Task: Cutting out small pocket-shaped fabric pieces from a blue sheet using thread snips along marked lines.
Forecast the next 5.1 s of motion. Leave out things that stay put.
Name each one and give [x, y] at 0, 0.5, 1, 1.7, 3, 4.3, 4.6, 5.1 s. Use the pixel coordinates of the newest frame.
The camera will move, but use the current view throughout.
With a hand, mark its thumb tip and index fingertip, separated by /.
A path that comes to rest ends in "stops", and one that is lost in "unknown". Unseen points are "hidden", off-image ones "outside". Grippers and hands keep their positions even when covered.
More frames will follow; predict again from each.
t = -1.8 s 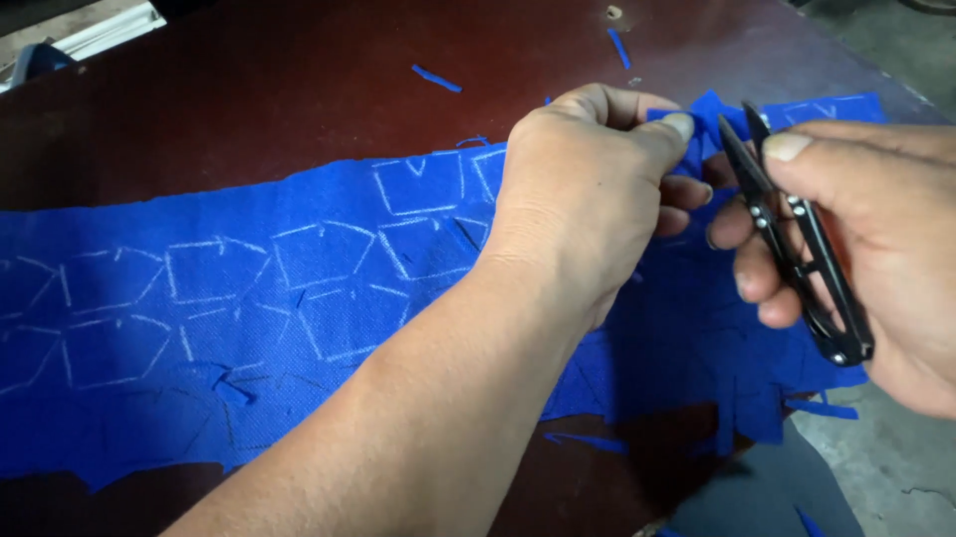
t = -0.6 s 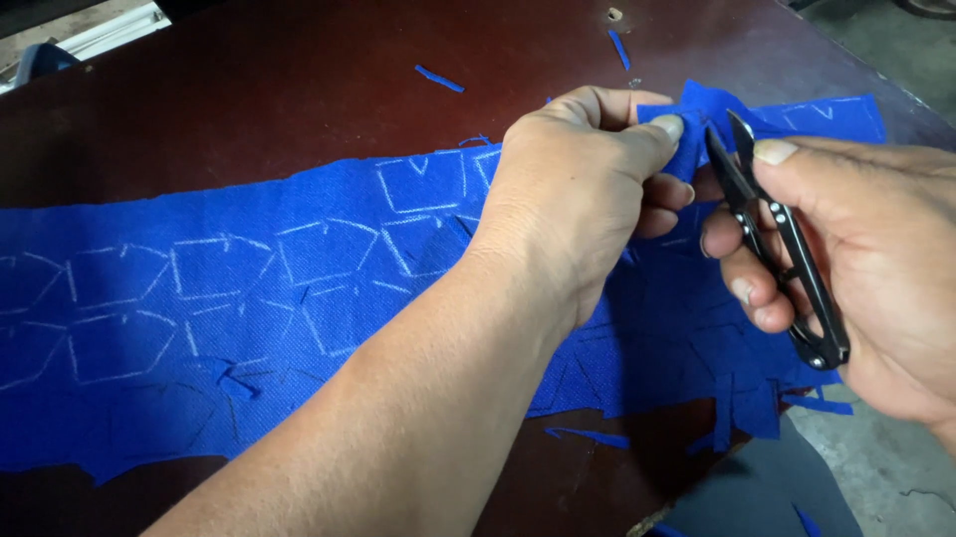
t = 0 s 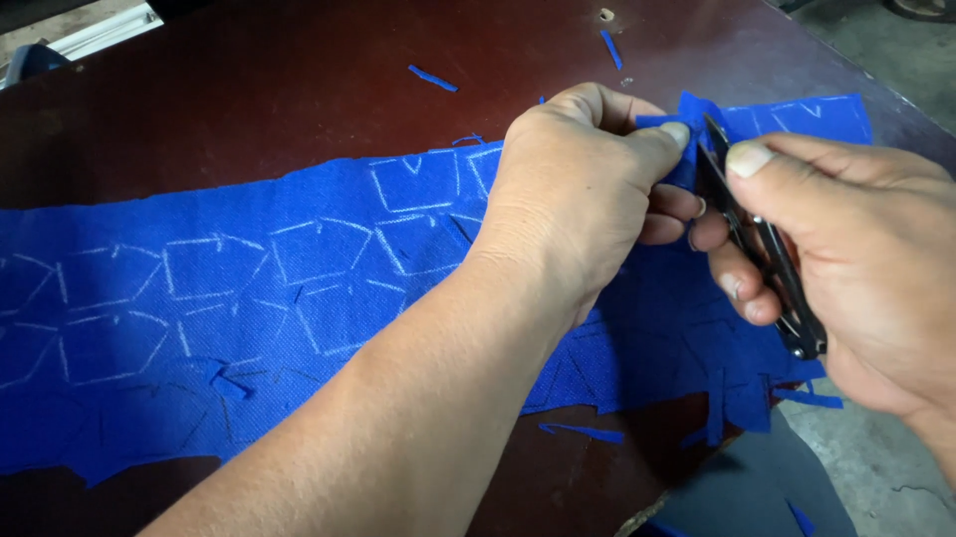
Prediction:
black thread snips: [759, 236] [757, 238] [757, 238] [758, 236] [759, 241] [794, 208] [801, 208] [793, 222]
small blue fabric piece: [689, 137] [695, 133] [694, 141] [697, 140] [691, 134] [691, 143] [708, 129] [694, 145]
left hand: [680, 126]/[669, 133] [690, 112]/[670, 134] [693, 120]/[691, 140] [701, 119]/[690, 136] [692, 109]/[677, 136] [683, 115]/[684, 114] [723, 134]/[693, 147] [678, 124]/[676, 151]
right hand: [730, 151]/[703, 210] [720, 153]/[700, 202] [724, 151]/[704, 203] [725, 150]/[705, 207] [733, 152]/[718, 210] [706, 176]/[723, 161] [715, 168]/[735, 157] [791, 138]/[731, 150]

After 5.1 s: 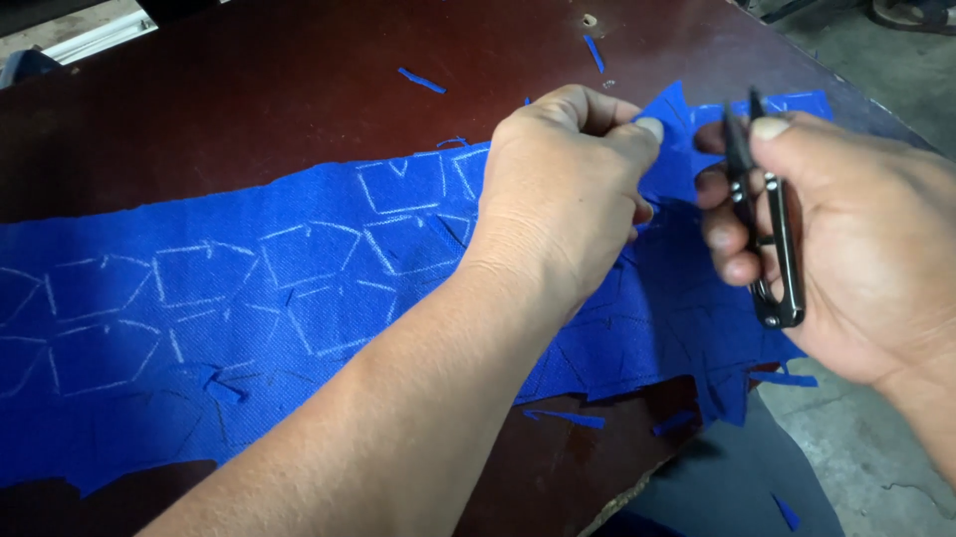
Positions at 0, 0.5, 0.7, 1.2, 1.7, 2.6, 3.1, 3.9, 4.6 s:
black thread snips: [763, 212] [745, 222] [742, 226] [741, 224] [742, 226] [743, 224] [749, 218] [769, 216] [756, 223]
small blue fabric piece: [666, 140] [664, 136] [668, 139] [669, 146] [671, 148] [677, 160] [679, 157] [680, 143] [670, 123]
left hand: [650, 120]/[649, 147] [650, 100]/[640, 129] [658, 114]/[647, 141] [659, 121]/[654, 145] [665, 121]/[657, 143] [677, 130]/[661, 150] [667, 128]/[662, 149] [651, 133]/[657, 149] [643, 120]/[642, 128]
right hand: [757, 132]/[703, 145] [716, 145]/[694, 189] [700, 152]/[697, 194] [705, 145]/[702, 192] [701, 149]/[699, 189] [702, 149]/[697, 188] [716, 141]/[717, 187] [759, 113]/[714, 157] [735, 137]/[679, 170]

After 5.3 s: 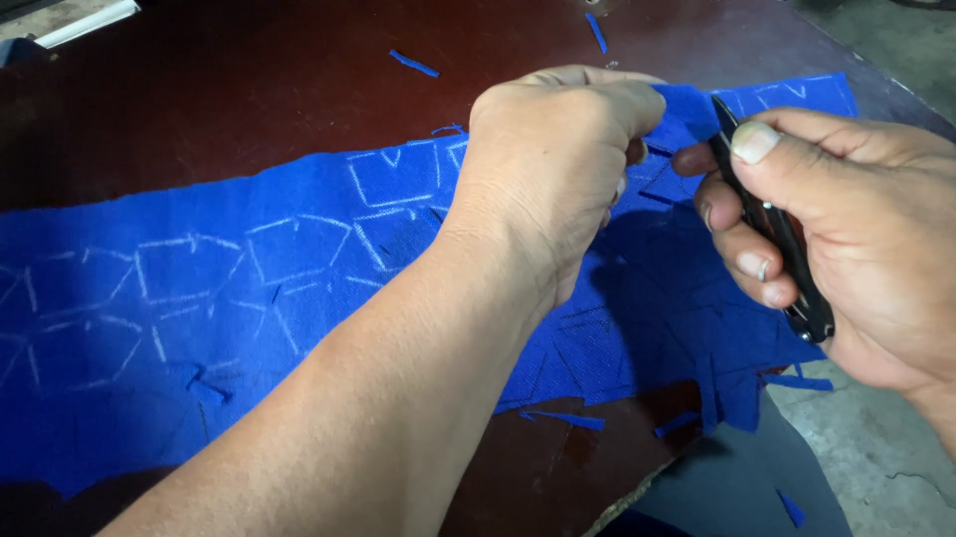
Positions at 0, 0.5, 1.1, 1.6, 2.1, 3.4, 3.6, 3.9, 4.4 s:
small blue fabric piece: [684, 116] [614, 59] [622, 63] [617, 61] [622, 75] [648, 121] stops
left hand: [648, 124]/[677, 111] [602, 59]/[590, 67] [616, 73]/[588, 76] [611, 71]/[575, 85] [614, 75]/[594, 85] [634, 86]/[607, 95] [632, 78]/[602, 89] [637, 86]/[608, 93] [631, 88]/[600, 93]
right hand: [735, 134]/[688, 175] [766, 113]/[691, 150] [760, 121]/[689, 153] [753, 122]/[689, 154] [781, 104]/[694, 144] [734, 128]/[672, 165] [730, 134]/[673, 175] [728, 140]/[673, 180] [727, 145]/[673, 179]

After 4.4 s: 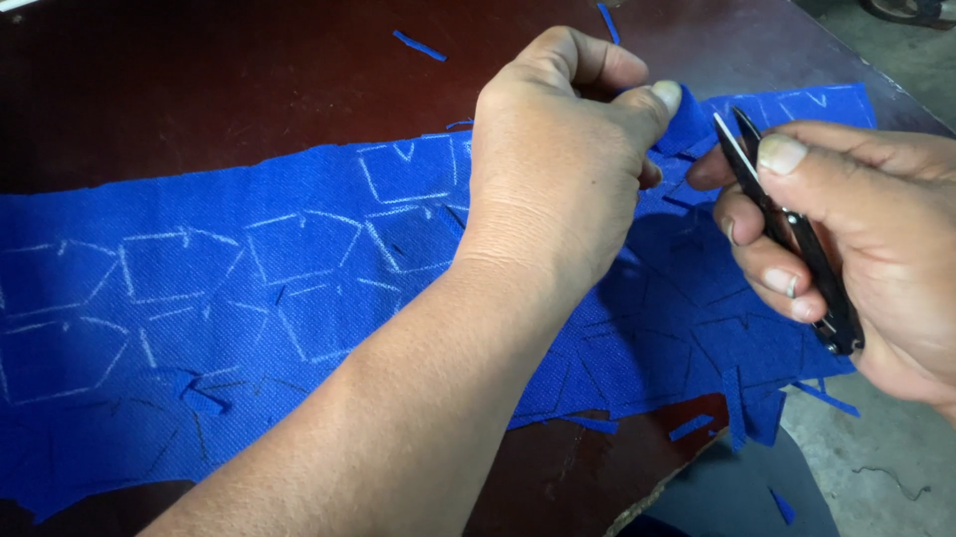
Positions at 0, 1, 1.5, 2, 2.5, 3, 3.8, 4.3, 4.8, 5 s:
left hand: [668, 85]/[636, 89] [671, 87]/[639, 91] [669, 88]/[639, 93] [672, 91]/[642, 96] [672, 92]/[643, 97] [675, 86]/[646, 97] [658, 90]/[649, 72] [666, 110]/[675, 102] [684, 109]/[673, 111] [686, 115]/[680, 108]
right hand: [761, 150]/[698, 182] [740, 160]/[699, 188] [762, 148]/[695, 185] [749, 157]/[693, 193] [743, 157]/[695, 191] [750, 156]/[697, 189] [770, 142]/[696, 175] [760, 145]/[693, 177] [763, 148]/[699, 165] [757, 150]/[701, 161]

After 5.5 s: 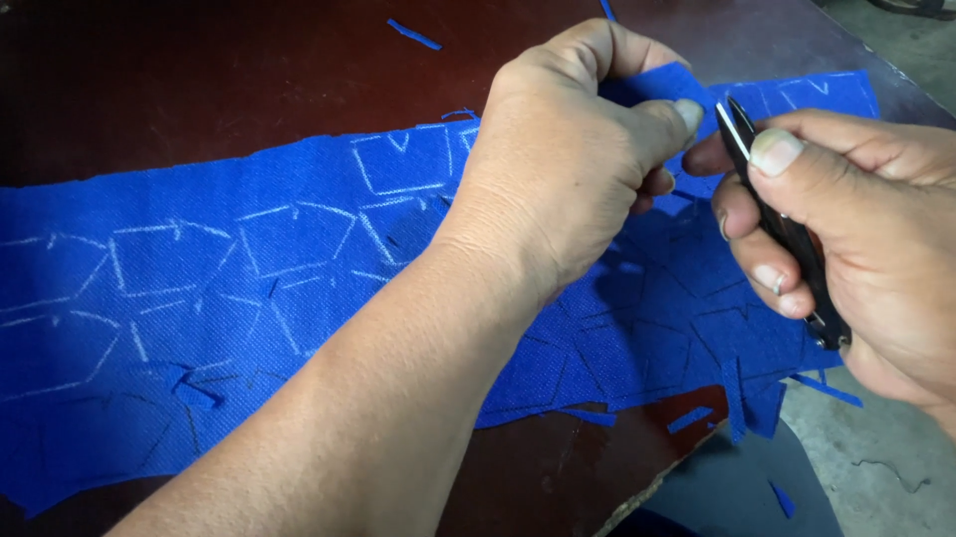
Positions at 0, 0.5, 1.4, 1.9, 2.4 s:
small blue fabric piece: [669, 98] [670, 100] [677, 115] [672, 96] [642, 101]
left hand: [692, 114]/[680, 92] [693, 119]/[678, 100] [702, 132]/[689, 105] [700, 109]/[676, 96] [635, 115]/[651, 96]
right hand: [753, 141]/[692, 162] [749, 140]/[697, 172] [743, 140]/[699, 176] [770, 120]/[696, 154] [759, 123]/[690, 162]

